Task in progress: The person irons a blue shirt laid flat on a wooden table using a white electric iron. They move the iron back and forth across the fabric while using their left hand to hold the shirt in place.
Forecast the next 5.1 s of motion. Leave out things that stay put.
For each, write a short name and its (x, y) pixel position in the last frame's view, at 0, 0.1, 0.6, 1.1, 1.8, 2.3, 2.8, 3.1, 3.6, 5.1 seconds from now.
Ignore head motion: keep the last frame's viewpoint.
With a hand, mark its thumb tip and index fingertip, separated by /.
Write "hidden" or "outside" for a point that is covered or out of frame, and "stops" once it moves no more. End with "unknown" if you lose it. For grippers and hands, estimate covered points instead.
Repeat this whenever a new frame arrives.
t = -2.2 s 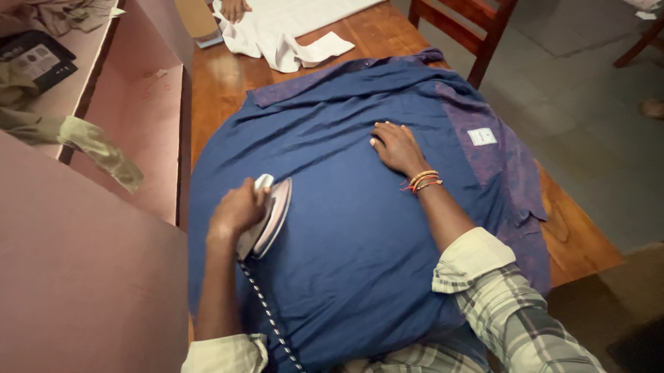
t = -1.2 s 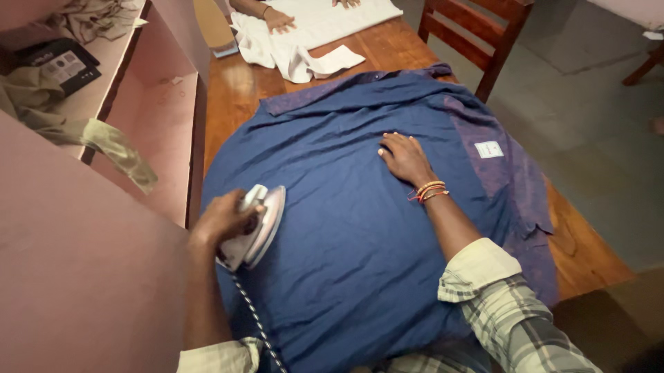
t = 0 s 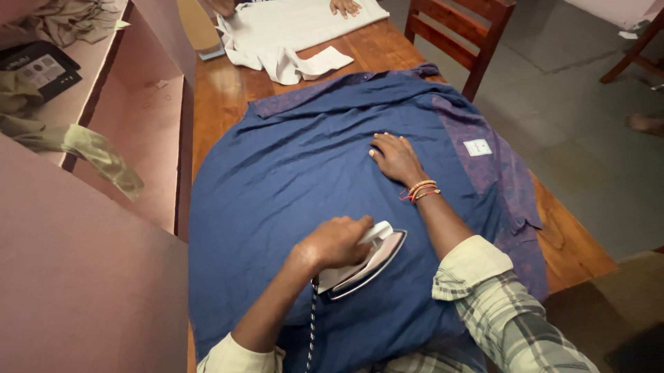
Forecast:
white electric iron: (361, 259) (359, 253) (335, 230) (305, 212) (260, 206) (224, 208) (222, 209) (274, 200) (354, 237) (262, 208)
left hand: (369, 248)/(366, 230) (367, 240)/(362, 226) (350, 212)/(343, 209) (314, 182)/(311, 192) (253, 171)/(256, 183) (214, 174)/(217, 186) (217, 175)/(216, 189) (275, 173)/(277, 173) (372, 205)/(364, 207) (261, 175)/(260, 188)

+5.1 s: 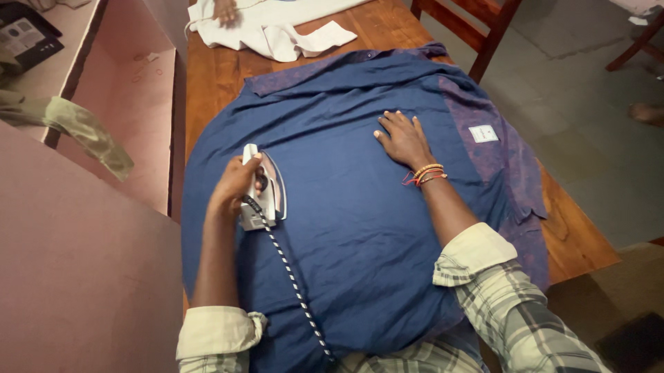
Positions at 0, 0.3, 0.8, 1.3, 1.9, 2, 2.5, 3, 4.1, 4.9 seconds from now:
white electric iron: (261, 190) (235, 191) (213, 193) (323, 212) (364, 259) (365, 260) (351, 245) (314, 216) (229, 192) (210, 187)
left hand: (261, 155)/(260, 169) (228, 157)/(231, 169) (205, 160)/(205, 172) (330, 200)/(333, 188) (377, 274)/(391, 244) (377, 271)/(392, 243) (360, 241)/(370, 227) (325, 200)/(326, 189) (229, 162)/(228, 170) (208, 160)/(208, 165)

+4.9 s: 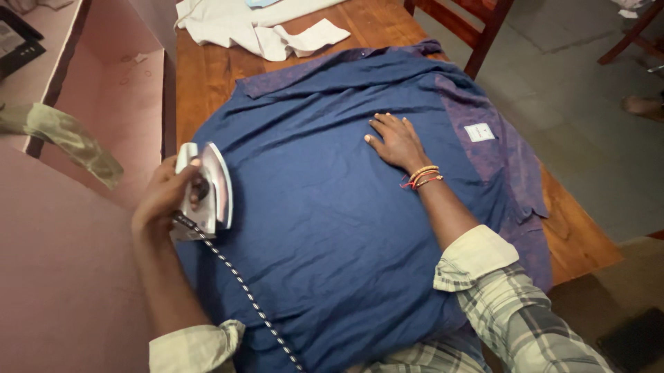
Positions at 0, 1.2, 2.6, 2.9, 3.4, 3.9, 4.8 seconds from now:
white electric iron: (203, 192) (338, 217) (205, 202) (227, 189) (351, 242) (354, 252) (264, 205)
left hand: (201, 163)/(200, 169) (351, 192)/(348, 186) (194, 167)/(196, 177) (224, 159)/(227, 164) (363, 240)/(367, 211) (368, 251)/(378, 232) (274, 182)/(272, 190)

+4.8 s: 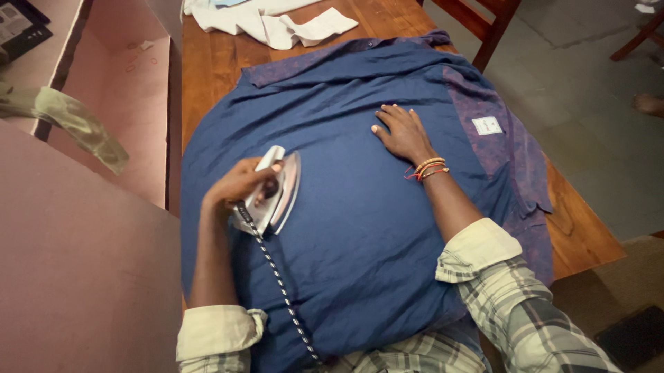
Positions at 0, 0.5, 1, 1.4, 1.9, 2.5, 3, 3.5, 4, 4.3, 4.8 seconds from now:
white electric iron: (270, 192) (216, 189) (253, 189) (352, 239) (356, 237) (273, 188) (216, 190) (260, 187) (358, 242) (357, 237) (293, 191)
left hand: (280, 169)/(278, 177) (210, 157)/(210, 171) (258, 172)/(260, 174) (367, 237)/(372, 228) (373, 229)/(376, 225) (281, 160)/(278, 171) (206, 153)/(209, 165) (264, 171)/(269, 171) (376, 242)/(374, 235) (375, 234)/(377, 228) (302, 166)/(302, 173)

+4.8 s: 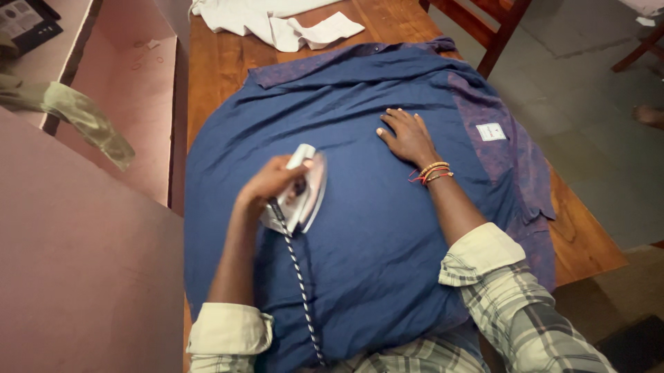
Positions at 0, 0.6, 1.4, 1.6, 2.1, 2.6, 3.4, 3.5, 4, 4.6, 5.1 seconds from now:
white electric iron: (299, 192) (233, 185) (362, 239) (370, 251) (361, 234) (291, 190) (230, 186) (244, 183) (359, 232) (370, 246) (325, 201)
left hand: (309, 167)/(307, 174) (227, 148)/(228, 162) (383, 234)/(379, 229) (398, 253)/(388, 246) (384, 223)/(381, 222) (303, 164)/(299, 176) (233, 151)/(231, 170) (250, 154)/(249, 169) (382, 226)/(380, 217) (392, 238)/(382, 236) (340, 177)/(337, 185)

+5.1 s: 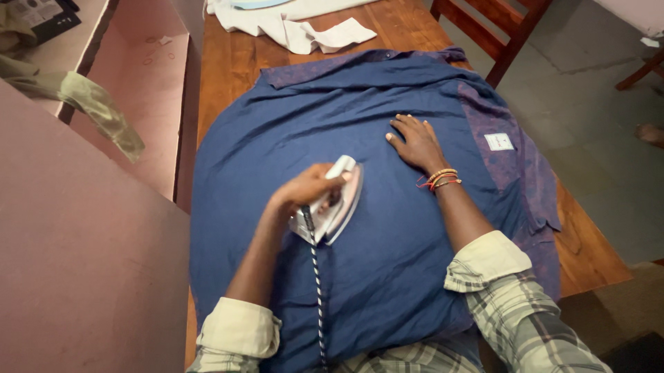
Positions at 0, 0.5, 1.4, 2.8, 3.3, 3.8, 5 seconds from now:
white electric iron: (332, 202) (268, 179) (275, 173) (286, 176) (235, 177) (271, 176) (337, 192)
left hand: (348, 179)/(345, 187) (267, 141)/(268, 154) (268, 136)/(279, 149) (258, 141)/(270, 147) (202, 148)/(212, 150) (249, 138)/(262, 147) (295, 147)/(297, 159)
right hand: (389, 137)/(393, 121) (389, 138)/(393, 122) (389, 138)/(393, 123) (388, 138)/(392, 122) (387, 137)/(391, 123) (387, 137)/(391, 123) (362, 130)/(368, 126)

